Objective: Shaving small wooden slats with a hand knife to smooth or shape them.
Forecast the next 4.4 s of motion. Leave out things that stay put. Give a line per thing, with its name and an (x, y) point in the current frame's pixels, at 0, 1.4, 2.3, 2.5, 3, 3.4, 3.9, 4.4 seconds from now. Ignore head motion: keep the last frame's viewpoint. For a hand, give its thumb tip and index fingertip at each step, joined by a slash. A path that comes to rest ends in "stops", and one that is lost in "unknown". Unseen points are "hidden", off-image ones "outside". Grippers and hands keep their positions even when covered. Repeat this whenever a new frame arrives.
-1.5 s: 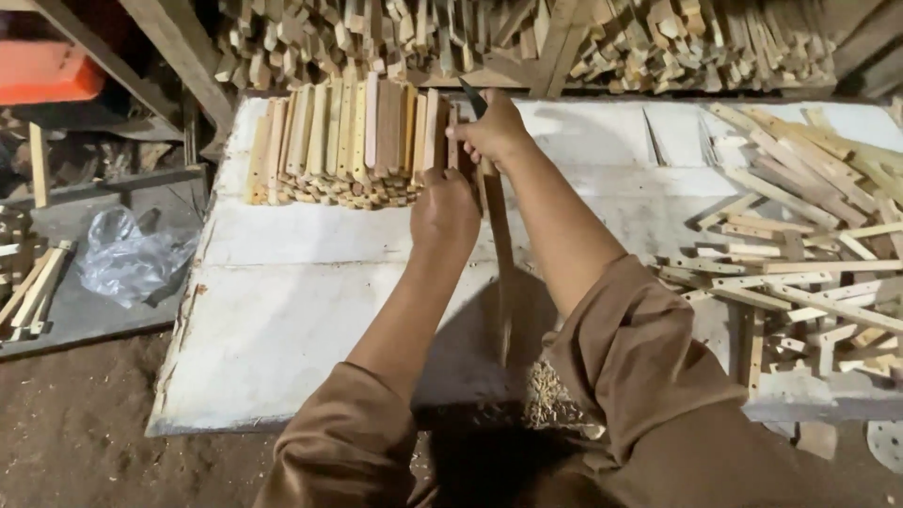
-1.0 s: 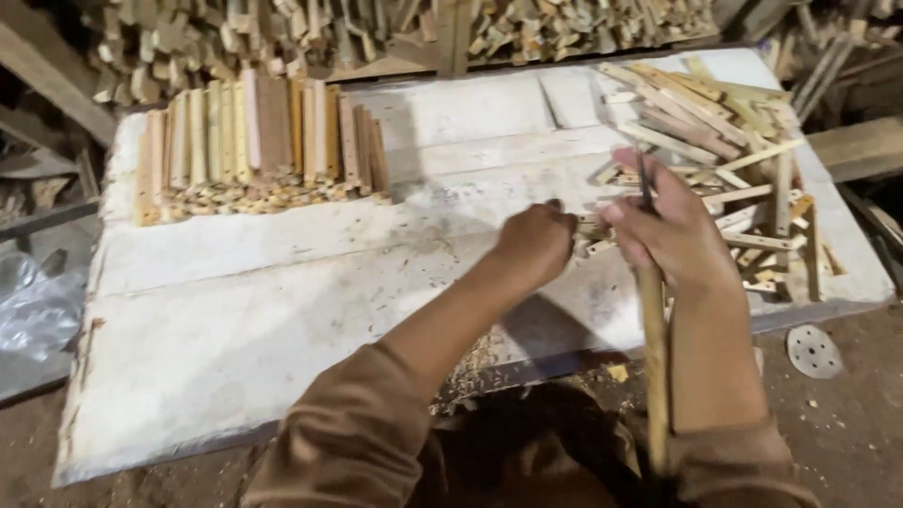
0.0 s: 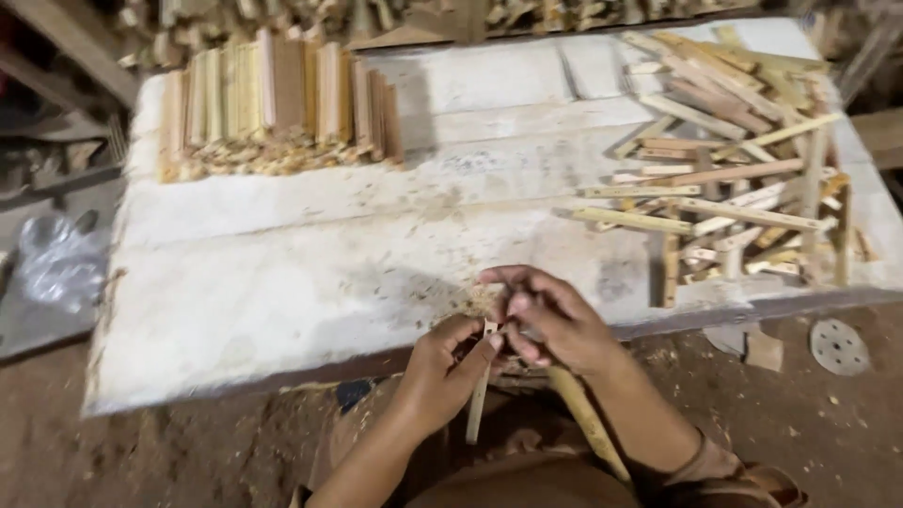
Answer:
long wooden-handled knife: (571, 395) (523, 437) (514, 430) (514, 429) (534, 407) (515, 428) (517, 422) (553, 387)
cream drilled wooden slat: (480, 388) (439, 345) (435, 348) (435, 346) (431, 347) (430, 345) (432, 346) (436, 382)
left hand: (498, 342)/(497, 346) (436, 368)/(428, 331) (437, 357)/(430, 349) (437, 354)/(429, 346) (423, 354)/(441, 355) (431, 355)/(427, 348) (434, 356)/(430, 353) (444, 385)/(440, 381)
right hand: (516, 302)/(486, 273) (464, 379)/(443, 335) (461, 369)/(436, 332) (458, 373)/(437, 334) (480, 330)/(455, 305) (459, 370)/(433, 332) (462, 366)/(438, 336) (502, 304)/(487, 275)

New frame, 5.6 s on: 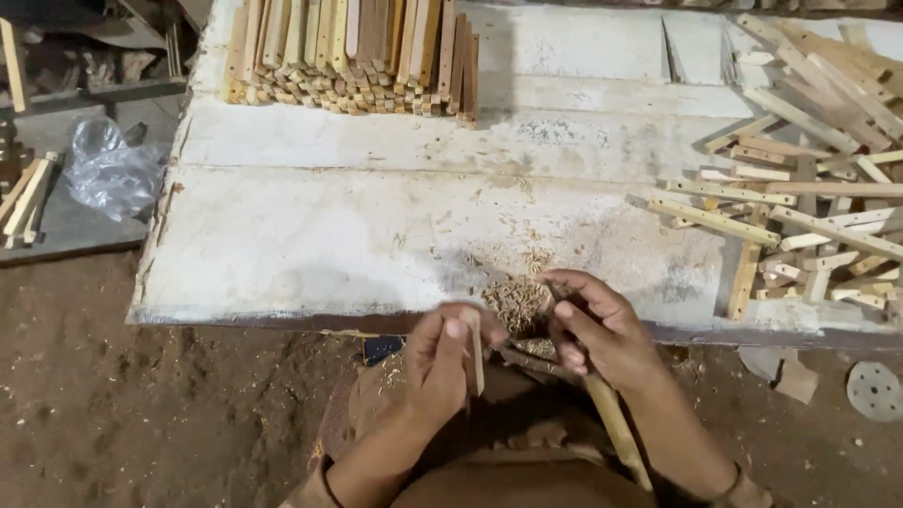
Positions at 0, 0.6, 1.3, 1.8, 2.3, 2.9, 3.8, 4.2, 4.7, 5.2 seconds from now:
long wooden-handled knife: (598, 388) (597, 388) (584, 407) (584, 397) (583, 400) (588, 393) (575, 405) (594, 393) (573, 414) (592, 399)
cream drilled wooden slat: (474, 350) (499, 385) (512, 305) (509, 308) (496, 308) (503, 337) (496, 311) (487, 317) (496, 320) (497, 335)
left hand: (458, 306)/(492, 318) (515, 357)/(514, 324) (501, 320)/(507, 293) (508, 317)/(506, 295) (495, 314)/(500, 315) (508, 336)/(500, 338) (496, 316)/(493, 331) (475, 312)/(504, 324) (496, 322)/(493, 332) (501, 341)/(497, 343)
right hand: (563, 302)/(545, 272) (537, 326)/(532, 279) (534, 332)/(518, 296) (534, 316)/(511, 291) (541, 329)/(517, 293) (542, 308)/(522, 290) (523, 331)/(499, 307) (555, 312)/(533, 276) (518, 338)/(496, 301) (542, 316)/(526, 284)

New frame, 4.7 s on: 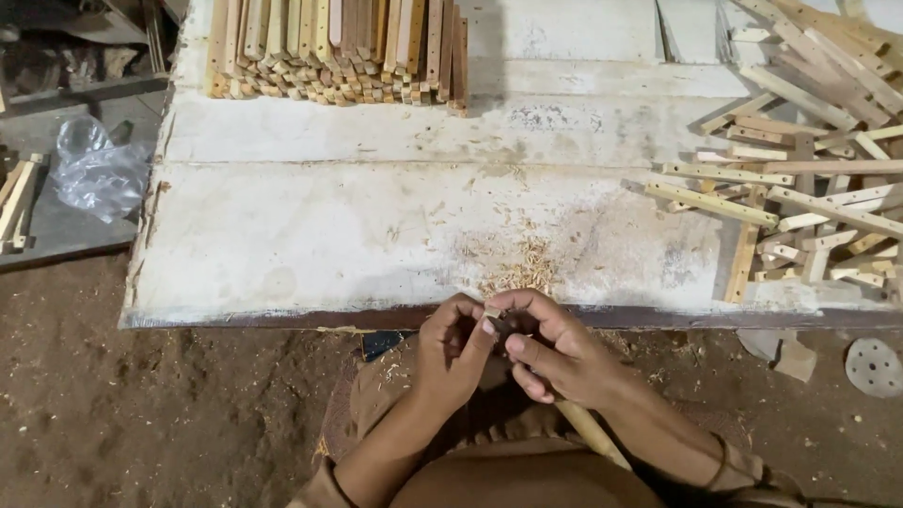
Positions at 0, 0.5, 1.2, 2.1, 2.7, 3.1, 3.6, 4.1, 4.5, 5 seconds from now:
long wooden-handled knife: (570, 409) (589, 393) (576, 403) (569, 400) (588, 370) (535, 179) (485, 128) (737, 274) (740, 353) (688, 366)
cream drilled wooden slat: (491, 316) (492, 332) (493, 304) (493, 316) (505, 337) (459, 97) (426, 19) (406, 8) stops
yellow drilled wooden slat: (711, 205) (711, 205) (711, 205) (711, 205) (711, 205) (711, 205) (711, 205) (711, 205) (748, 194) (657, 216)
left hand: (491, 318)/(489, 328) (496, 338)/(493, 339) (492, 305)/(495, 323) (492, 317)/(494, 324) (508, 339)/(510, 335) (443, 167)/(429, 148) (426, 76)/(416, 77) (625, 167)/(622, 156) (719, 203)/(711, 192) (606, 240)/(589, 251)
right hand: (514, 334)/(491, 296) (538, 310)/(521, 279) (525, 326)/(498, 295) (523, 326)/(501, 301) (520, 304)/(521, 252) (474, 31)/outside (430, 13)/outside (726, 141)/(721, 89) (749, 261)/(734, 223) (674, 259)/(648, 225)

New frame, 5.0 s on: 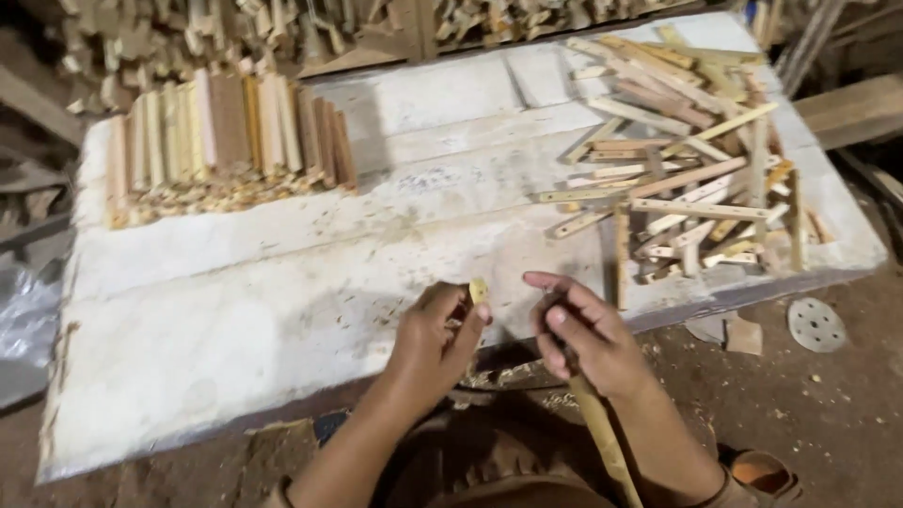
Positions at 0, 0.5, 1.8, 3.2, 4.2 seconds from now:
long wooden-handled knife: (590, 402) (523, 462) (496, 453) (491, 449) (488, 451)
yellow drilled wooden slat: (478, 294) (390, 398) (367, 390) (359, 390) (343, 397)
left hand: (481, 305)/(475, 315) (436, 397)/(431, 345) (419, 387)/(415, 380) (414, 387)/(409, 376) (405, 380)/(408, 387)
right hand: (553, 305)/(528, 276) (459, 390)/(441, 345) (437, 398)/(416, 366) (433, 395)/(412, 363) (430, 387)/(406, 353)

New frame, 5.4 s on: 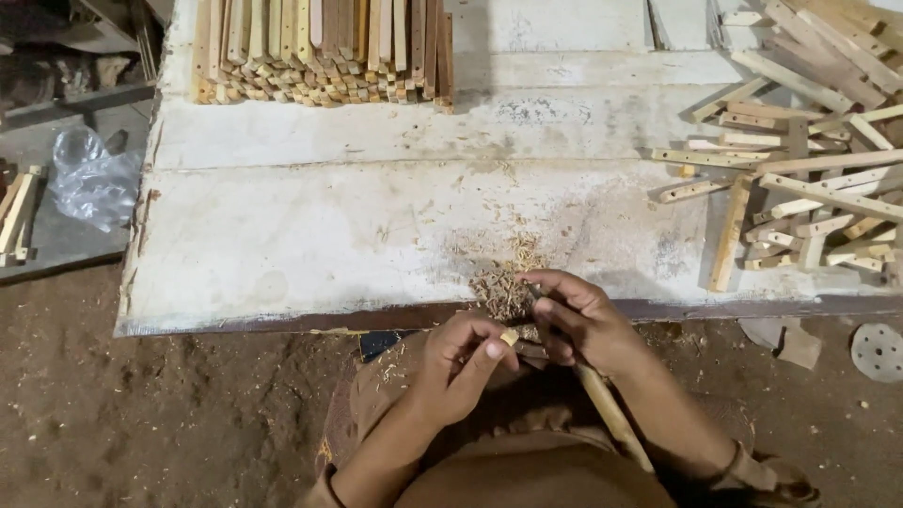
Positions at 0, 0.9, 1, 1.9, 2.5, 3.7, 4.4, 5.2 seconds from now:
long wooden-handled knife: (593, 384) (616, 377) (605, 380) (582, 402) stops
yellow drilled wooden slat: (508, 339) (518, 344) (504, 355) (510, 303) (492, 305) (493, 311) (495, 312) (485, 311)
left hand: (502, 340)/(507, 344) (418, 310)/(485, 327) (477, 324)/(498, 319) (501, 336)/(501, 298) (491, 313)/(497, 314) (495, 315)/(503, 316) (495, 315)/(501, 318) (487, 307)/(496, 323)
right hand: (546, 296)/(526, 274) (564, 303)/(555, 266) (550, 320)/(545, 274) (530, 334)/(515, 296) (532, 325)/(509, 289) (527, 328)/(503, 295) (538, 321)/(514, 293) (529, 327)/(503, 293)

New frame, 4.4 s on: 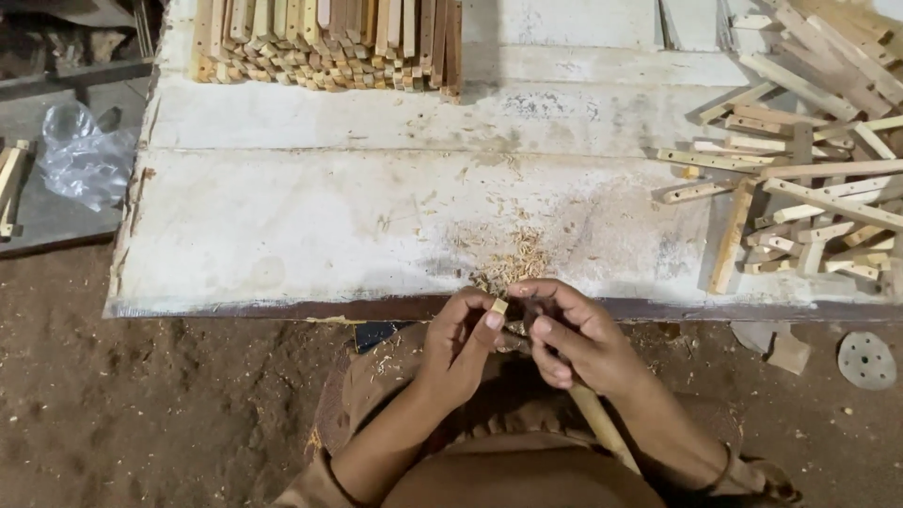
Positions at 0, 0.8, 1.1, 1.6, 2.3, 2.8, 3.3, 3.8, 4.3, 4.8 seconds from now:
long wooden-handled knife: (581, 394) (575, 395) (572, 398) (589, 384) (572, 398) (616, 372) (586, 310) (459, 106) (479, 104) (720, 328)
yellow drilled wooden slat: (498, 308) (489, 305) (494, 307) (508, 338) (494, 306) (489, 350) (508, 252) (375, 6) outside outside
pale greenish drilled wooden slat: (710, 161) (710, 161) (710, 161) (710, 161) (710, 161) (710, 161) (710, 161) (710, 161) (710, 161) (723, 143)
left hand: (497, 310)/(503, 314) (489, 303)/(497, 319) (491, 309)/(501, 320) (510, 343)/(514, 342) (483, 308)/(497, 313) (487, 334)/(505, 323) (509, 305)/(508, 275) (400, 70)/(386, 67) (391, 51)/(371, 31) (681, 150)/(678, 142)
right hand: (539, 318)/(516, 289) (530, 323)/(505, 289) (522, 327)/(503, 298) (537, 298)/(519, 274) (524, 326)/(506, 301) (586, 293)/(551, 261) (513, 244)/(525, 234) outside outside (713, 242)/(687, 237)

